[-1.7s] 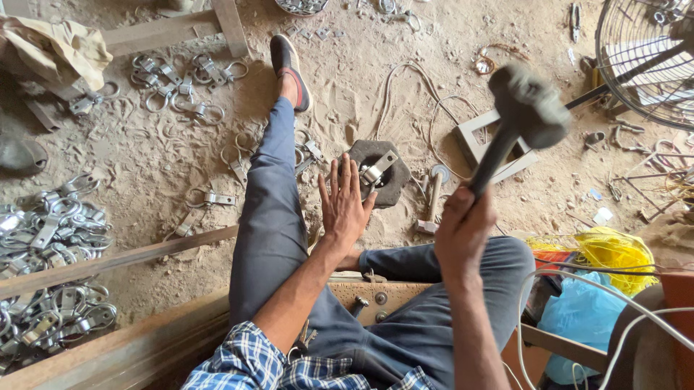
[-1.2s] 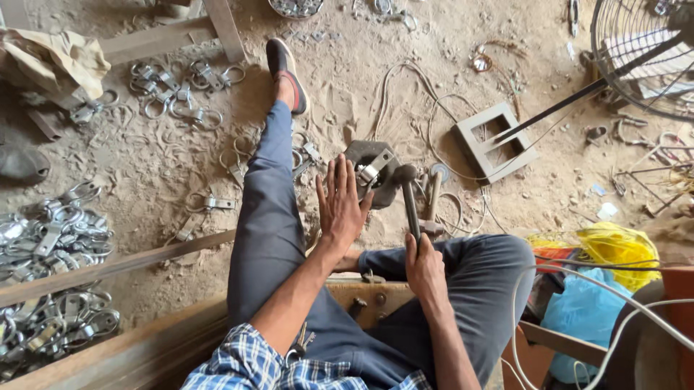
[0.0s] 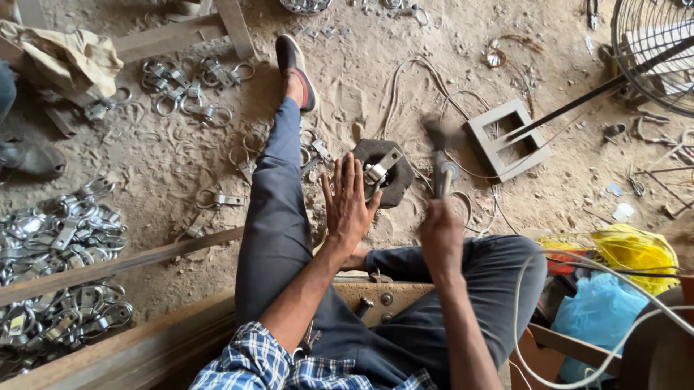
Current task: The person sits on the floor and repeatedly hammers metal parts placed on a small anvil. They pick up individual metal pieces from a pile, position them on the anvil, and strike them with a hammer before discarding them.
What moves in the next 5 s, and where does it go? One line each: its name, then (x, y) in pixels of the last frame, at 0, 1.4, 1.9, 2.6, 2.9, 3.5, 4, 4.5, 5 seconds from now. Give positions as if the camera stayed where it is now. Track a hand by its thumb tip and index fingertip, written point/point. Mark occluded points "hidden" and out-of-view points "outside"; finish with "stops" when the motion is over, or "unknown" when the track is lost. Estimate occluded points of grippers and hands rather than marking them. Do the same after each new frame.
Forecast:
dark metal-handled hammer: (439, 163) (440, 152) (418, 200) (412, 201) (406, 199) (412, 204) (404, 192) stops
shiny metal clamp with ring: (381, 169) (379, 169) (377, 168) (306, 172) (295, 138) (343, 41) (268, 123) (336, 92) (402, 62)
left hand: (382, 191)/(355, 160) (381, 190)/(355, 160) (377, 186)/(355, 159) (300, 166)/(319, 184) (298, 128)/(313, 132) (346, 37)/(342, 46) (290, 106)/(278, 93) outside (228, 125)/(228, 121)
right hand: (434, 202)/(427, 208) (438, 195)/(437, 178) (421, 237)/(424, 245) (415, 239)/(420, 244) (412, 241)/(423, 237) (414, 243)/(417, 245) (408, 229)/(414, 238) (409, 230)/(414, 238) (409, 234)/(416, 233)

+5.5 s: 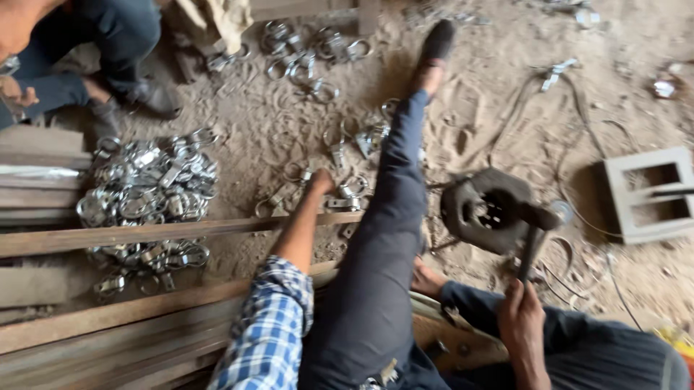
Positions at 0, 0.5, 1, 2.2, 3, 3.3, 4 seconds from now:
dark metal-handled hammer: (532, 244) (535, 272) (531, 286) (523, 256) (526, 262) (526, 260) (494, 236)
shiny metal clamp with ring: hidden hidden hidden (361, 167) (361, 167) (362, 168) (334, 106)
left hand: (337, 186)/(329, 180) (341, 165)/(344, 146) (355, 150)/(362, 133) (351, 164)/(353, 162) (371, 172)/(368, 170) (376, 185)/(371, 171) (346, 115)/(343, 119)
right hand: (517, 281)/(509, 290) (522, 302)/(510, 310) (517, 311)/(520, 303) (509, 286)/(503, 295) (517, 290)/(513, 293) (513, 283)/(508, 288) (498, 273)/(497, 276)

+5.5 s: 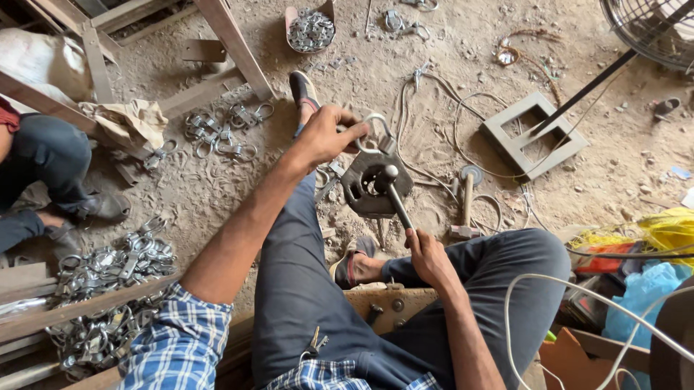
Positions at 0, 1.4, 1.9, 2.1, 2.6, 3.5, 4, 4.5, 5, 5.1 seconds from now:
dark metal-handled hammer: (397, 202) (367, 211) (358, 232) (348, 228) (358, 235) (507, 253) outside outside outside (598, 171)
shiny metal clamp with ring: (369, 132) (366, 245) (365, 250) hidden hidden (382, 247) (372, 246) (373, 244) (373, 238) (367, 237)
left hand: (363, 134)/(361, 137) (381, 226)/(372, 243) (374, 223)/(384, 214) (373, 225)/(384, 216) (377, 247)/(373, 238) (383, 251)/(386, 229) (378, 252)/(377, 238) (379, 249)/(377, 237) (376, 245)/(372, 235) (373, 242)/(368, 233)
right hand: (412, 234)/(412, 244) (388, 248)/(394, 234) (391, 258)/(393, 240) (379, 257)/(386, 233) (388, 255)/(387, 230) (500, 266)/(506, 256) outside outside (641, 167)/outside (558, 198)/(610, 181)

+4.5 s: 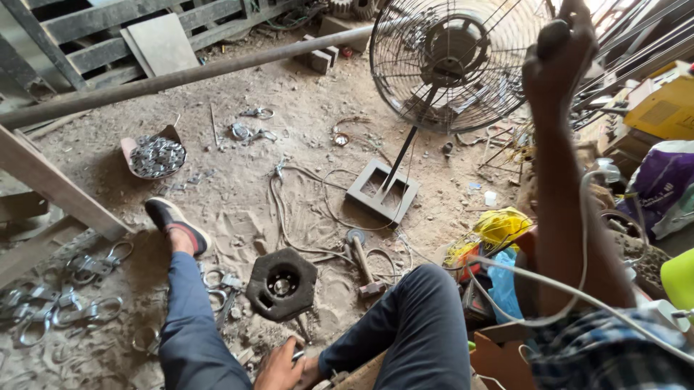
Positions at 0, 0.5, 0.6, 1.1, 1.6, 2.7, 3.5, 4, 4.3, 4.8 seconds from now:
dark metal-handled hammer: (562, 22) (479, 179) (437, 224) (373, 277) (362, 284) (367, 295) (367, 297) (362, 304) stops
shiny metal clamp with ring: (296, 354) (293, 348) (288, 349) (292, 349) (295, 350) (307, 340) (306, 343) (305, 342) (303, 345) (302, 347)
left hand: (304, 357)/(297, 344) (300, 354)/(291, 344) (295, 352)/(287, 345) (298, 350)/(286, 361) (301, 359)/(287, 355) (313, 347)/(299, 342) (312, 348)/(298, 348) (311, 350)/(297, 351) stops
right hand: (550, 54)/(574, 8) (457, 215)/(487, 196) (423, 252)/(447, 229) (370, 297)/(374, 275) (364, 296)/(366, 286) (367, 297)/(369, 295) (370, 293)/(370, 293) (372, 297)/(364, 293) stops

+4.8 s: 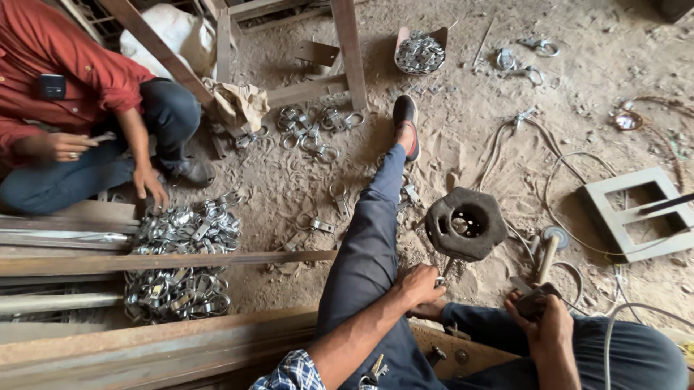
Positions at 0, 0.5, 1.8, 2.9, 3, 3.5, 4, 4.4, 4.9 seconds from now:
dark metal-handled hammer: (529, 296) (531, 302) (534, 299) (627, 284) (636, 284) (660, 301) outside outside outside
left hand: (442, 288)/(430, 277) (442, 288)/(431, 277) (448, 287)/(436, 277) (452, 294)/(445, 283) stops
right hand: (542, 299)/(531, 289) (542, 300)/(534, 290) (542, 300)/(536, 293) (623, 312)/(620, 294) (638, 318)/(627, 298) (631, 315)/(668, 319) outside outside outside

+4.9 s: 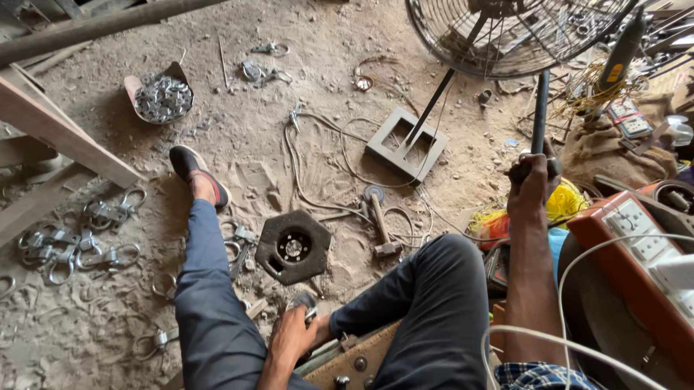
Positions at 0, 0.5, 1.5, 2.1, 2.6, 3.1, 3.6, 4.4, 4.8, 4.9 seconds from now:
dark metal-handled hammer: (538, 141) (462, 209) (396, 221) (429, 183) outside outside outside outside outside outside
left hand: (318, 319)/(304, 312) (320, 316)/(307, 309) (315, 308)/(301, 298) (322, 307)/(309, 290) (325, 302)/(312, 289) (325, 301)/(312, 291) (321, 300)/(307, 292) stops
right hand: (530, 153)/(541, 133) (461, 216)/(466, 221) (384, 236)/(386, 232) (421, 212)/(438, 181) (657, 0)/outside outside outside outside outside outside

